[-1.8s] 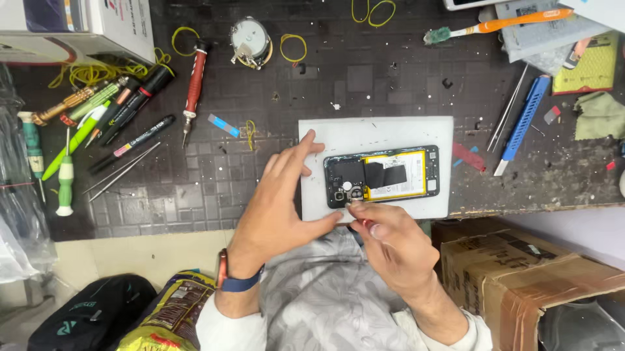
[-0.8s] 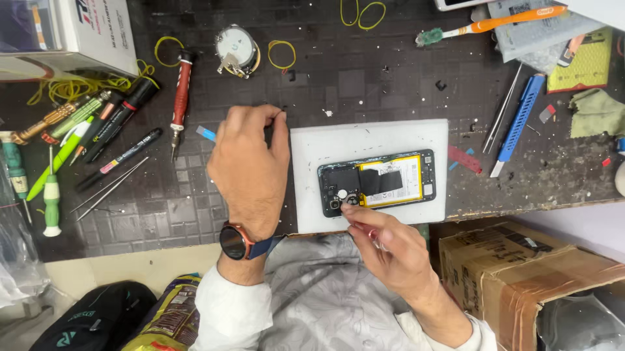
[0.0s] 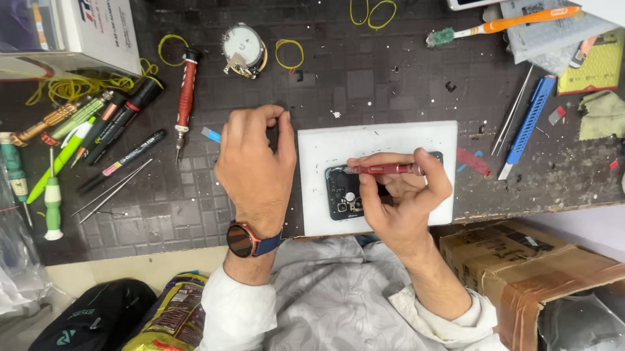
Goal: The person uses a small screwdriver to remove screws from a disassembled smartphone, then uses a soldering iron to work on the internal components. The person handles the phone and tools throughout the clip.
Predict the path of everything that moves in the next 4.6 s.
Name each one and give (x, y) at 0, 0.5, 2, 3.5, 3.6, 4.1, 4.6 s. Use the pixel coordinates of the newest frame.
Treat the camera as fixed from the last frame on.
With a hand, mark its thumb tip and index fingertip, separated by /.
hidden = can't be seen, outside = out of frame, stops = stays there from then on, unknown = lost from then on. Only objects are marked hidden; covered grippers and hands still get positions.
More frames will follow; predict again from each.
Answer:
pink precision screwdriver: (387, 169) (340, 172) (347, 177) (363, 187) (370, 183) (468, 265) (445, 285)
left hand: (285, 115)/(278, 113) (284, 116)/(277, 114) (284, 114)/(277, 116) (268, 125)/(270, 125) (269, 125)/(274, 129) (298, 238)/(302, 247) (354, 253)/(350, 271)
right hand: (368, 173)/(416, 149) (351, 184)/(350, 174) (334, 179)/(361, 165) (348, 184)/(395, 183) (350, 181)/(398, 183) (426, 247)/(529, 275) (405, 276)/(505, 287)

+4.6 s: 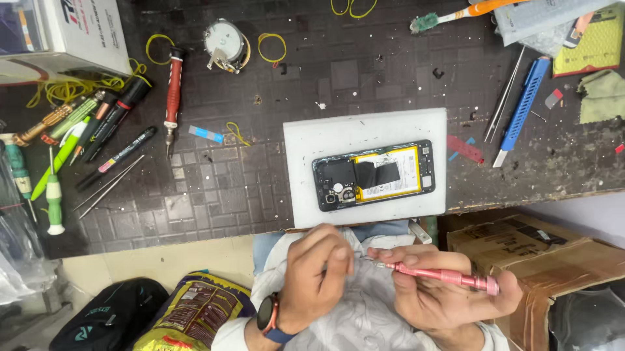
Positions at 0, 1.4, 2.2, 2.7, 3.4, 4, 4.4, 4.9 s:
pink precision screwdriver: (437, 275) (435, 266) (430, 226) (424, 214) (426, 215) (405, 230) (418, 216) (433, 187)
left hand: (344, 244)/(342, 263) (358, 233)/(364, 248) (293, 179)/(302, 182) (299, 177)/(301, 185) (293, 186)/(291, 175) (359, 238)/(343, 225) (352, 229)/(336, 221) (303, 99)/(290, 79)
right hand: (399, 267)/(497, 275) (392, 257)/(477, 258) (407, 219)/(481, 225) (403, 210)/(471, 209) (403, 213)/(474, 206) (385, 229)/(445, 213) (405, 221)/(473, 196) (419, 187)/(481, 167)

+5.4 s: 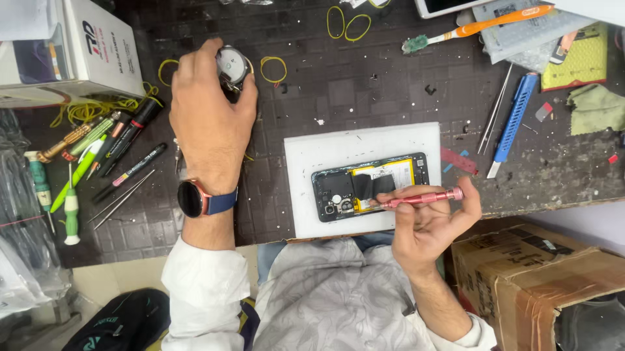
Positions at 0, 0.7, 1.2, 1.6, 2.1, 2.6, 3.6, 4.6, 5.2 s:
round silver magnet with metal bits: (232, 68) (280, 110) (299, 84) (295, 68) (266, 57) (345, 63) (384, 97) (236, 78) (182, 93)
left hand: (252, 77)/(217, 37) (298, 115)/(275, 87) (313, 94)/(295, 63) (310, 79)/(284, 20) (284, 57)/(263, 40) (357, 71)/(338, 72) (392, 106)/(392, 79) (261, 85)/(214, 41) (203, 95)/(164, 73)
right hand: (404, 198)/(463, 177) (401, 201)/(457, 179) (401, 201)/(455, 180) (401, 202)/(454, 180) (399, 202)/(452, 179) (401, 203)/(453, 181) (400, 203)/(451, 181) (402, 208)/(455, 185) (402, 203)/(449, 183)

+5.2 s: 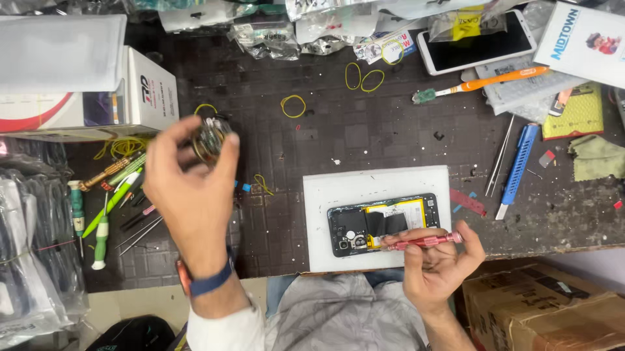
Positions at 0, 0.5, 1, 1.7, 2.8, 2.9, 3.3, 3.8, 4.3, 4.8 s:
pink precision screwdriver: (420, 242) (421, 241) (422, 241) (424, 242) (418, 242) (422, 242) (426, 242) (423, 245) (429, 246) (435, 248)
round silver magnet with metal bits: (211, 139) (207, 88) (317, 130) (202, 249) (237, 185) (242, 155) (220, 89) (206, 62) (207, 66) (201, 69)
left hand: (230, 142)/(198, 123) (222, 99)/(196, 61) (336, 140)/(317, 99) (170, 256)/(208, 231) (266, 184)/(197, 169) (269, 153)/(209, 134) (244, 86)/(220, 62) (227, 65)/(206, 51) (219, 76)/(202, 65) (273, 139)/(266, 146)
right hand: (411, 242)/(456, 223) (410, 241)/(455, 222) (410, 241)/(458, 224) (412, 242)/(456, 222) (410, 244)/(453, 222) (411, 243)/(457, 223) (413, 246)/(460, 225) (418, 244)/(460, 228) (426, 246)/(466, 230) (439, 251)/(476, 234)

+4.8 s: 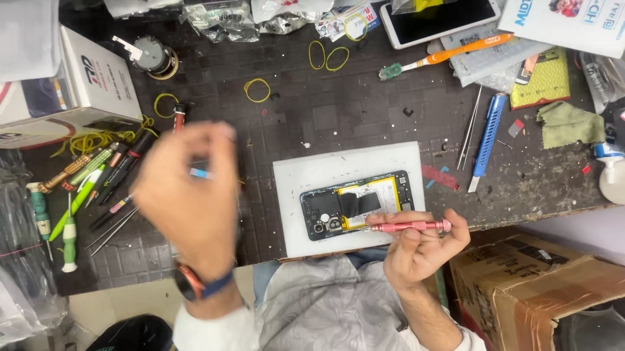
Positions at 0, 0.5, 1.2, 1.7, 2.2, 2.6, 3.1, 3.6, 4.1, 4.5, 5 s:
pink precision screwdriver: (407, 226) (412, 231) (425, 231) (407, 229) (397, 224) (401, 222) (403, 214) (451, 145) (429, 108) stops
opened black smartphone: (357, 206) (353, 205) (336, 195) (290, 192) (317, 219) (326, 236) (324, 242) (329, 244) (321, 237) (326, 239) (321, 252)
left hand: (225, 128)/(218, 136) (346, 249)/(335, 188) (331, 240)/(302, 186) (292, 248)/(288, 193) (282, 239)/(342, 239) (279, 251)/(351, 258) (275, 259)/(351, 261) (291, 260)/(347, 263) (282, 246)/(345, 259) (286, 246)/(350, 265) (293, 297)/(362, 283)
right hand: (411, 229)/(446, 209) (417, 230)/(448, 208) (430, 227)/(462, 208) (424, 229)/(445, 210) (422, 232)/(434, 221) (407, 237)/(422, 227) (415, 221)/(431, 216) (456, 168)/(469, 161) (445, 170)/(474, 149) (424, 257)/(460, 259) (389, 260)/(432, 245)

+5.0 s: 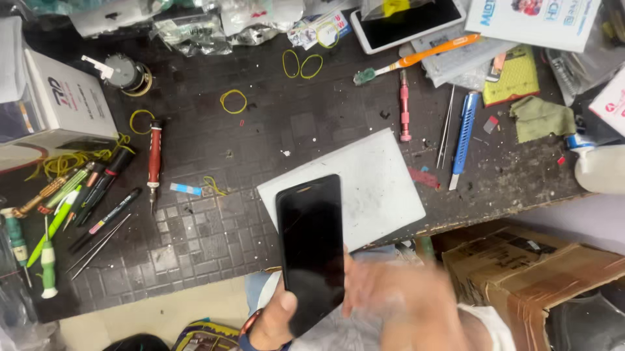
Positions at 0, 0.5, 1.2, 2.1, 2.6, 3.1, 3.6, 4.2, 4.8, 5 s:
opened black smartphone: (312, 252) (337, 249) (336, 226) (339, 219) (341, 216) (346, 217) (346, 215) (347, 216) (318, 222) (319, 222)
left hand: (284, 297)/(353, 279) (365, 317)/(357, 258) (294, 248)/(269, 218) (339, 232)/(332, 218) (333, 224)/(336, 220) (340, 224)/(336, 216) (340, 224)/(336, 218) (312, 228)/(308, 216) (313, 230)/(308, 223) (311, 230)/(308, 225)
right hand: (376, 252)/(414, 234) (367, 263)/(369, 230) (362, 238)/(359, 226) (353, 231)/(357, 220) (351, 224)/(358, 216) (379, 218)/(390, 208) (388, 214)/(393, 209) (392, 214)/(396, 209) (323, 230)/(325, 218) (323, 233)/(324, 220)

